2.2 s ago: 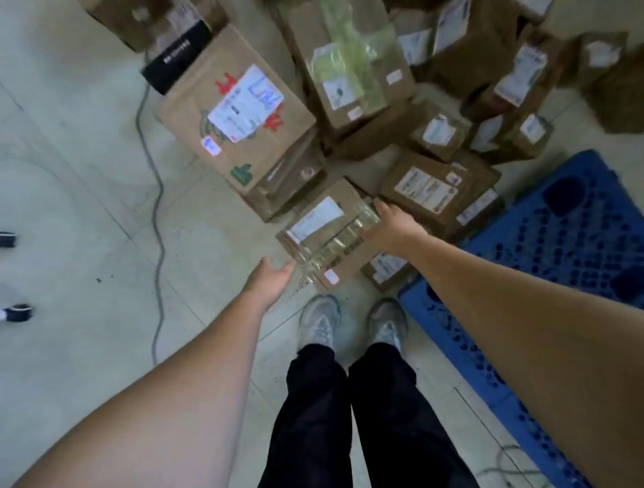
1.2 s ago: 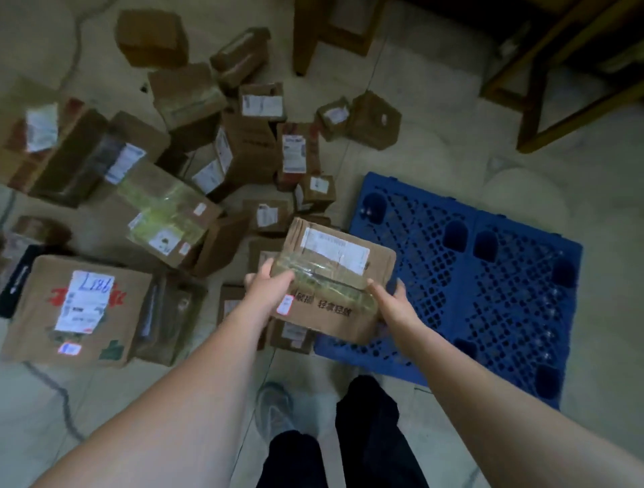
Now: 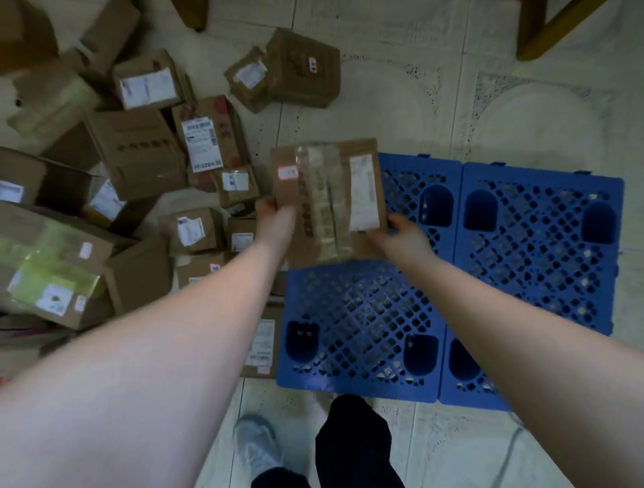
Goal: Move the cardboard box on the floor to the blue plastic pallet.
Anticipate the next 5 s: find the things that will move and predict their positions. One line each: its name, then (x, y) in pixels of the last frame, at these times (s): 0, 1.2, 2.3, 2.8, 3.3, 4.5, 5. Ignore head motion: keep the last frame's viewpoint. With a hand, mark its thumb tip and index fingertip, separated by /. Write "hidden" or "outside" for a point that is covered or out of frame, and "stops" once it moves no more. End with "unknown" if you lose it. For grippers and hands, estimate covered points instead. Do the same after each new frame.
large box with clear tape strip and dark print: (328, 203) (349, 164) stops
brown box with white label and blue-marked sticker: (203, 270) (208, 292) (309, 269) stops
box with red and green print marked 9817: outside outside outside outside outside (287, 400) (324, 358)
left hand: (295, 199)/(279, 194) (186, 319)/(194, 323) (287, 286)/(280, 264) (149, 323)/(143, 317) outside (229, 407)/(222, 385) (282, 361)/(270, 353)
right hand: (368, 225)/(375, 215) (219, 288)/(225, 245) (326, 290)/(336, 281) (216, 280)/(232, 252) outside (314, 408)/(329, 395) (349, 366)/(360, 359)

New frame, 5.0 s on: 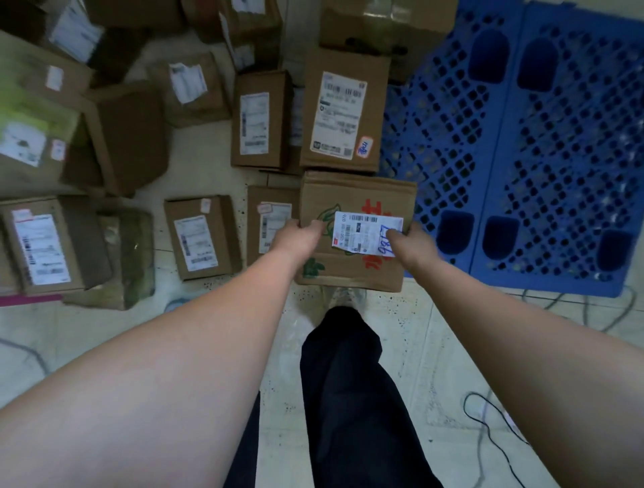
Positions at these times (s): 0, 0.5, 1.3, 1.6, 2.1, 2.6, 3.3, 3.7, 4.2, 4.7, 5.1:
small taped box with large white label: outside outside outside outside outside (486, 124) (415, 122) stops
flat brown mailer box with white label: (203, 236) (203, 236) (203, 236) (203, 236) (203, 236) (203, 236) (203, 236) (203, 236) (203, 236) (204, 243) (170, 162)
left hand: (317, 219)/(298, 220) (83, 220)/(74, 227) outside outside outside (379, 63)/(354, 86) (336, 133)/(322, 111) (327, 147)/(317, 131) (183, 265)/(191, 269) (188, 267)/(188, 269) (133, 185)/(144, 195)
right hand: (391, 229)/(399, 227) (164, 123)/(189, 82) outside outside outside (497, 140)/(488, 144) (430, 140)/(429, 140) (447, 61)/(455, 58) (149, 116)/(149, 93) (213, 211)/(220, 202) (184, 89)/(201, 89)

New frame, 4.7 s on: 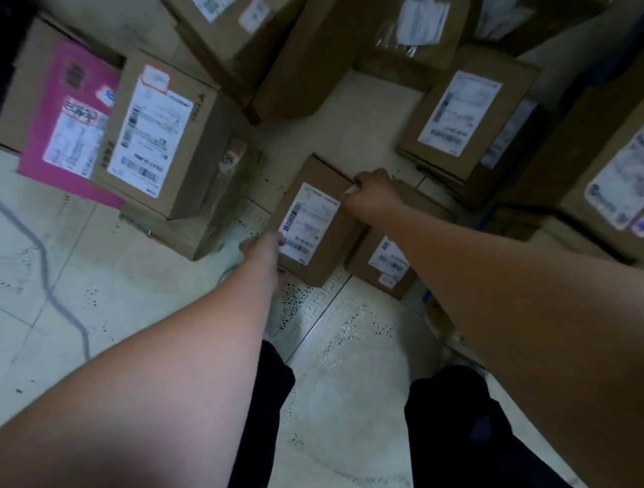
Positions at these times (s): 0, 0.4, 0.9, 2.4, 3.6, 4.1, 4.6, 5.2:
flat brown mailer box with white label: (314, 221) (431, 121) outside (625, 361) stops
thick brown mailer box with label and red-edged sticker: (161, 136) (161, 136) (161, 136) (161, 136) (149, 152) outside outside outside
left hand: (288, 243)/(279, 241) (368, 122)/(347, 140) outside (588, 305)/(555, 264) (60, 169)/(68, 173) outside outside outside
right hand: (350, 190)/(356, 181) (583, 12)/(562, 29) unknown

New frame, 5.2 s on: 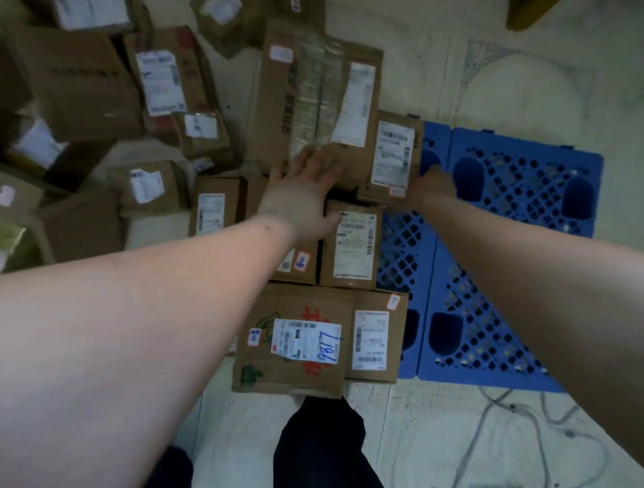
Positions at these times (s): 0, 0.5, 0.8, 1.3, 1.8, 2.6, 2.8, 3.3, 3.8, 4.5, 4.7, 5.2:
tape-wrapped box with yellowish label: (48, 344) (48, 344) (48, 344) (49, 349) outside (508, 208) (524, 219) (457, 172) (452, 166) (461, 159) stops
left hand: (335, 212)/(340, 160) (44, 316)/(32, 319) outside outside outside (574, 88)/(491, 109) (480, 177)/(446, 163) (404, 227)/(406, 191) (401, 224)/(395, 188) (295, 216)/(289, 205) (175, 269)/(172, 269) outside
right hand: (419, 174)/(435, 172) (18, 41)/(57, 36) outside (13, 343)/(30, 317) outside (640, 255)/(573, 251) (599, 264)/(557, 264) (491, 199)/(487, 202) (482, 207)/(488, 202) (368, 65)/(401, 31) (165, 73)/(190, 39) outside/(15, 164)

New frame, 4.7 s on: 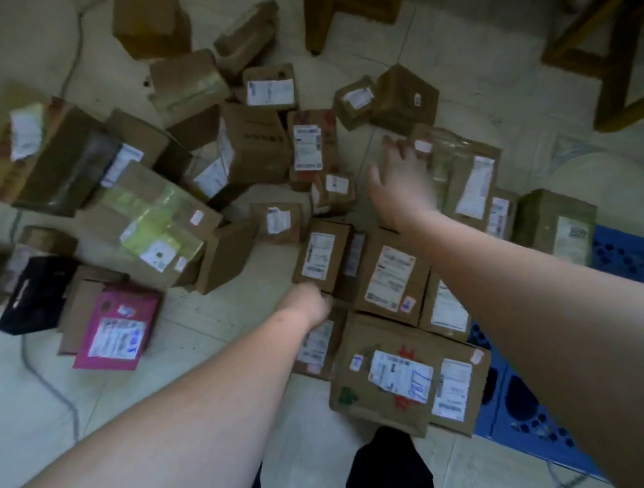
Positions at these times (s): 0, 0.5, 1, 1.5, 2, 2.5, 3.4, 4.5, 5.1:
large box with crossed yellow tape: (149, 226) (149, 226) (132, 228) (428, 259) outside (611, 436) (564, 416) (565, 432) (565, 432)
left hand: (328, 294)/(317, 292) (164, 281)/(160, 283) (69, 255)/(79, 250) (359, 327)/(340, 263) (617, 481)/(595, 438) (592, 478)/(561, 436) (557, 467)/(523, 412) (448, 370)/(427, 358) (238, 290)/(230, 294)
right hand: (372, 162)/(387, 139) (186, 223)/(210, 195) (162, 212)/(179, 209) (478, 322)/(488, 295) outside (636, 486)/(641, 453) (585, 443)/(591, 442) (512, 314)/(536, 307) (246, 232)/(258, 213)

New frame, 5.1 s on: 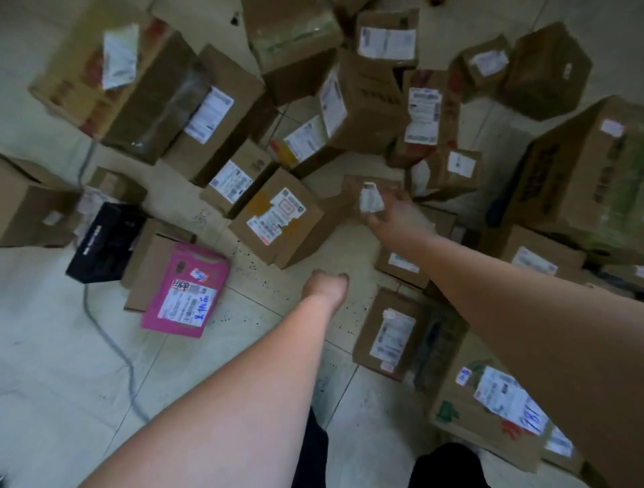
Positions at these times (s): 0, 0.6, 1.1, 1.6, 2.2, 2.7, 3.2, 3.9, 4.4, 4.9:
flat mailer box with red-stamped label: (317, 226) (322, 257) (375, 251) (610, 356) outside outside outside outside stops
left hand: (341, 275)/(324, 277) (285, 272)/(272, 278) (327, 270)/(313, 251) (594, 350)/(569, 333) outside outside outside outside outside outside
right hand: (363, 209)/(374, 188) (341, 230)/(347, 214) (427, 225)/(440, 221) outside outside outside outside outside outside outside

